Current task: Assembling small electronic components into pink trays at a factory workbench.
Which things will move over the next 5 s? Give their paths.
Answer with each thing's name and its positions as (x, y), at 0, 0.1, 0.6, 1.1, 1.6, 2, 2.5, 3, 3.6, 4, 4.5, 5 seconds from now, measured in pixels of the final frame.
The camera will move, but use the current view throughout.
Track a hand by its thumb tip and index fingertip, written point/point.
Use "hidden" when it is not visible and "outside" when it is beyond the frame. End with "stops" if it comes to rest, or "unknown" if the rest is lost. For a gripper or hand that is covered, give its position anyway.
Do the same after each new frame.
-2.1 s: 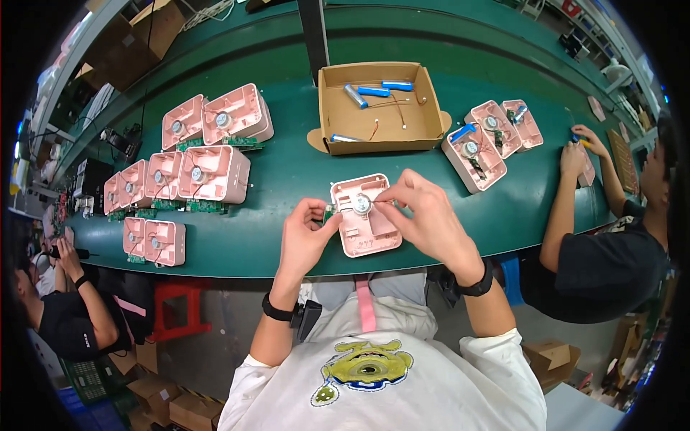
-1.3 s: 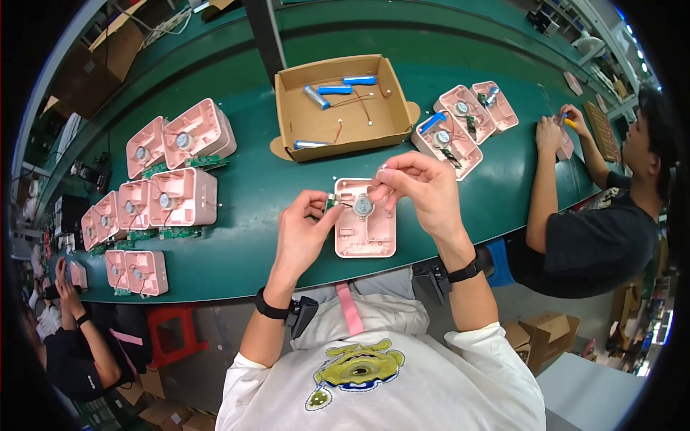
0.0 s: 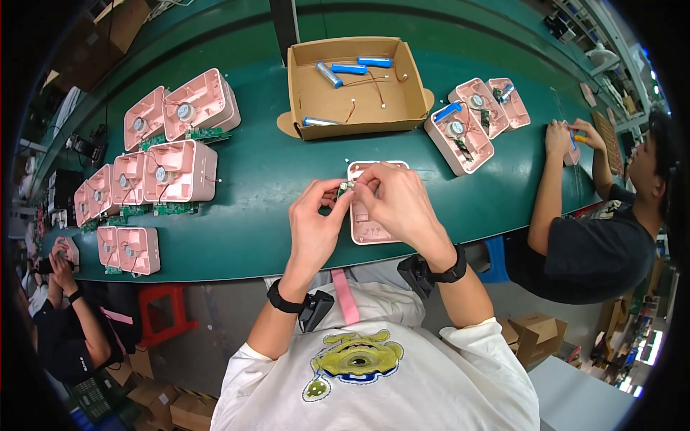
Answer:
pink tray with speaker: (377, 203) (377, 203) (377, 203) (377, 203) (377, 203) (377, 203) (377, 203) (377, 203) (377, 203) (377, 203) (377, 203) (391, 192)
blue battery with wire lead: (319, 122) (319, 122) (319, 122) (319, 122) (320, 119) (356, 120) (401, 173) (374, 165) (390, 164) (390, 170) (373, 182) (394, 168)
small green circuit board: (344, 189) (344, 189) (349, 190) (339, 196) (343, 193) (342, 194) (342, 191) (344, 190) (349, 189) (353, 192) (350, 190) (388, 206)
left hand: (351, 195)/(343, 183) (351, 196)/(343, 183) (353, 199)/(347, 185) (344, 203)/(341, 189) (349, 199)/(345, 186) (349, 203)/(344, 188) (348, 198)/(341, 187) (351, 197)/(342, 189) (351, 194)/(346, 188) (351, 198)/(349, 191) (353, 200)/(351, 189) (324, 215)/(330, 209)
right hand: (363, 187)/(367, 185) (363, 186)/(368, 184) (365, 187)/(368, 185) (388, 148)/(379, 142) (338, 104)/(337, 100) (362, 90)/(349, 88) (403, 141)/(394, 139) (385, 142)/(378, 140) (369, 188)/(370, 188) (368, 192)/(372, 193) (367, 207)/(375, 178) (379, 230)/(399, 181)

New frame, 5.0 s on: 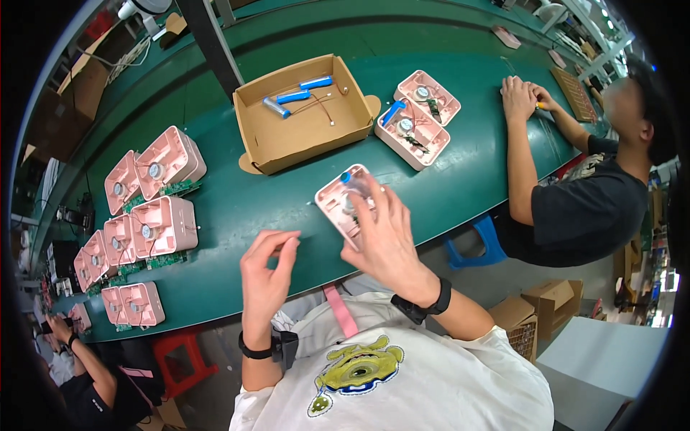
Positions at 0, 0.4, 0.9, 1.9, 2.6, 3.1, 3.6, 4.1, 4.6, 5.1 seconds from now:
pink tray with speaker: (354, 205) (388, 156) (425, 108) (417, 114) stops
pink tray with speaker: (141, 304) (141, 304) (150, 299) (270, 268) (339, 224) (363, 223) stops
pink tray with speaker: (113, 306) (113, 306) (117, 307) (209, 273) (253, 245) stops
blue battery with wire lead: (351, 181) (392, 131) (424, 86) (413, 88) stops
small green circuit board: (356, 219) hidden hidden (426, 121) stops
small green circuit board: hidden hidden hidden (282, 297) (323, 244) (326, 228) (330, 212) (325, 213) (331, 215) (335, 215)
small green circuit board: hidden hidden hidden (213, 309) (222, 262) (219, 237) stops
left hand: (293, 242)/(298, 235) (172, 286)/(170, 280) (126, 306)/(117, 304) (254, 277)/(242, 265) (269, 288)/(278, 271) (327, 247)/(325, 225) (329, 220)/(327, 201) (329, 217)/(325, 205) (333, 220)/(329, 208) (336, 225)/(331, 210)
right hand: (352, 244)/(357, 193) (396, 183)/(399, 147) (421, 120)/(430, 93) (307, 287)/(274, 252) (366, 207)/(375, 187) (364, 183)/(360, 178) (383, 174)/(365, 175) (366, 197)/(361, 206) (349, 213)/(351, 209) (347, 213)/(349, 210)

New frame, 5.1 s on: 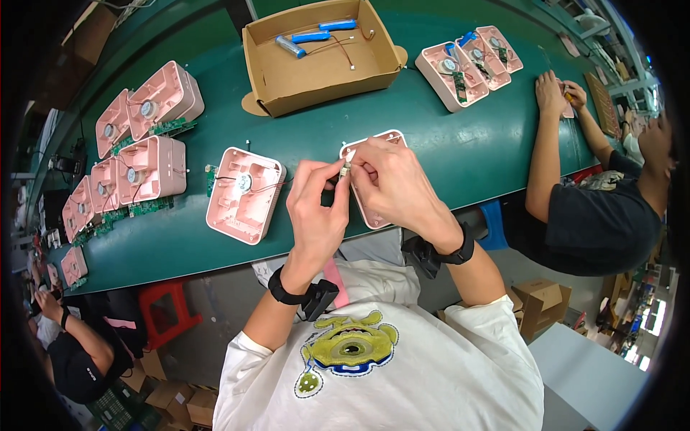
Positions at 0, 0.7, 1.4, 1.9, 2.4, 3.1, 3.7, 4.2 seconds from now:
pink tray with speaker: (377, 180) (377, 180) (377, 180) (377, 180) (377, 180) (393, 173) (432, 95) (436, 103)
pink tray with speaker: (246, 196) (246, 196) (246, 196) (246, 196) (246, 196) (246, 196) (259, 194) (294, 193)
blue battery with wire lead: (290, 46) (290, 46) (376, 61) (382, 164) (354, 150) (378, 168) (421, 89) hidden
small green circuit board: (344, 169) (345, 173) (342, 170) (343, 163) (346, 165) (366, 194) hidden hidden
small green circuit board: (211, 180) (211, 180) (211, 180) (211, 180) (211, 180) (211, 180) (221, 183) (255, 190)
left hand: (343, 180)/(341, 163) (349, 181)/(344, 165) (347, 179)/(344, 166) (349, 170)/(341, 163) (348, 173)/(342, 164) (294, 223)/(302, 194) (230, 196)/(216, 182) (271, 190)/(260, 199)
right hand: (358, 168)/(360, 166) (361, 31)/(359, 31) outside (369, 139)/(369, 138) (366, 164)/(367, 162) (372, 201)/(369, 154) (429, 114)/(429, 80) (351, 57)/(356, 59)

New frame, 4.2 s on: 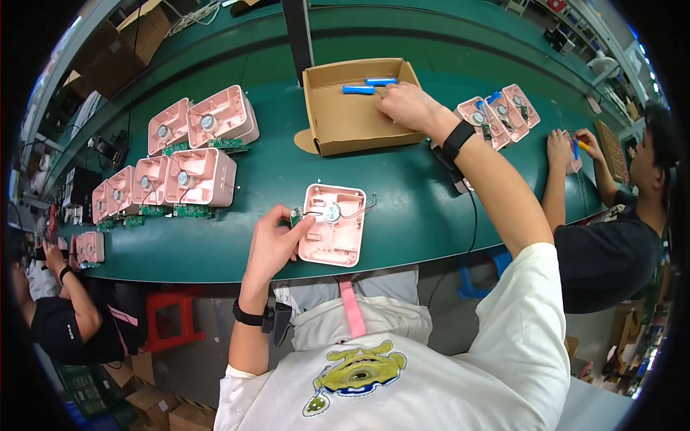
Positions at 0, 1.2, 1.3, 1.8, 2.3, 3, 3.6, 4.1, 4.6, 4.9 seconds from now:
pink tray with speaker: (331, 225) (349, 223) stops
blue battery with wire lead: (359, 89) (438, 226) (427, 226) (410, 218) (385, 231) hidden hidden hidden hidden hidden
small green circuit board: (295, 218) (315, 223) (315, 223) (318, 216) (320, 215) (322, 213) (322, 213) (324, 213) (318, 212) (313, 209)
left hand: (311, 219)/(298, 226) (325, 224)/(314, 227) (326, 225)/(314, 226) (325, 222)/(312, 219) (328, 220)/(316, 212) (327, 219)/(319, 218) (327, 220)/(318, 216) (327, 222)/(319, 216) (323, 219)/(314, 213) (321, 216)/(313, 207)
right hand: (389, 110)/(393, 112) (406, 174)/(404, 174) (403, 183)/(402, 184) (386, 175)/(385, 171) (363, 203)/(355, 198) (339, 208)/(345, 202) (336, 207)/(340, 196) (337, 207)/(340, 200) (338, 206)/(341, 195) (350, 197)/(344, 194)

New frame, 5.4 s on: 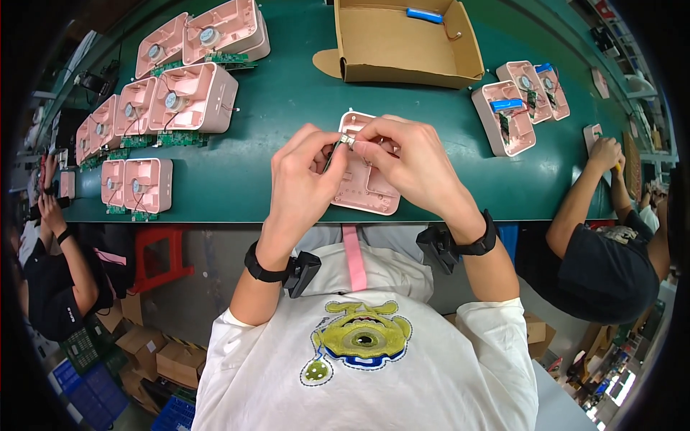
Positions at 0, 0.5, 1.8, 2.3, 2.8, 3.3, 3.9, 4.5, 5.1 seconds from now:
pink tray with speaker: (369, 164) (369, 164) (369, 164) (369, 164) (369, 164) (369, 164) (376, 161) (465, 121) (513, 110)
blue battery with wire lead: hidden hidden hidden hidden hidden (411, 163) (435, 133) (454, 109) (507, 92)
small green circuit board: (336, 150) (337, 153) hidden (352, 145) (352, 142) (350, 184) (369, 188) hidden hidden
left hand: (342, 148)/(339, 139) (342, 151)/(339, 140) (348, 154)/(347, 147) (350, 150)/(354, 137) (349, 151)/(353, 137) (343, 169)/(344, 157) (356, 218)/(360, 169) (268, 191)/(274, 177) (129, 187)/(124, 188)
right hand: (362, 143)/(364, 137) (360, 150)/(364, 151) (370, 156)/(370, 153) (368, 147)/(370, 143) (368, 147)/(369, 136) (413, 172)/(408, 147) (369, 181)/(370, 136) (452, 148)/(477, 102) (499, 124)/(524, 84)

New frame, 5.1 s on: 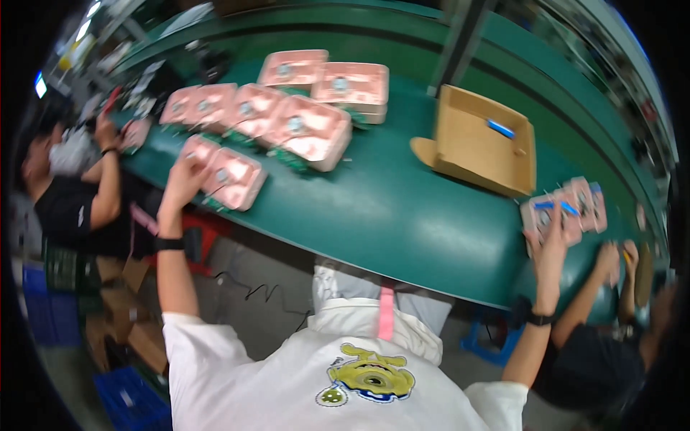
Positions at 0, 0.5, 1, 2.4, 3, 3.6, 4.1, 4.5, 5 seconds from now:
pink tray with speaker: (234, 180) (261, 215) (436, 268) (463, 243) (479, 254) stops
pink tray with speaker: (197, 157) (213, 193) (380, 208) (393, 192) stops
blue battery with wire lead: (500, 129) (500, 129) (500, 129) (463, 274) (485, 279) (485, 284) (489, 283) stops
small green circuit board: (213, 204) (245, 243) (398, 285) (427, 246) (447, 233) (453, 237) (454, 237) (453, 239) (451, 232)
left hand: (207, 170)/(200, 168) (231, 205)/(227, 207) (394, 251)/(393, 249) (425, 253)/(420, 244) (443, 240)/(441, 229) stops
right hand: (532, 231)/(559, 200) (551, 204)/(564, 178) (521, 151)/(521, 147) (446, 270)/(446, 263) (472, 244)/(472, 234) (467, 242)/(461, 230) (468, 242)/(461, 231) (464, 240)/(463, 233) (468, 233)/(471, 227)

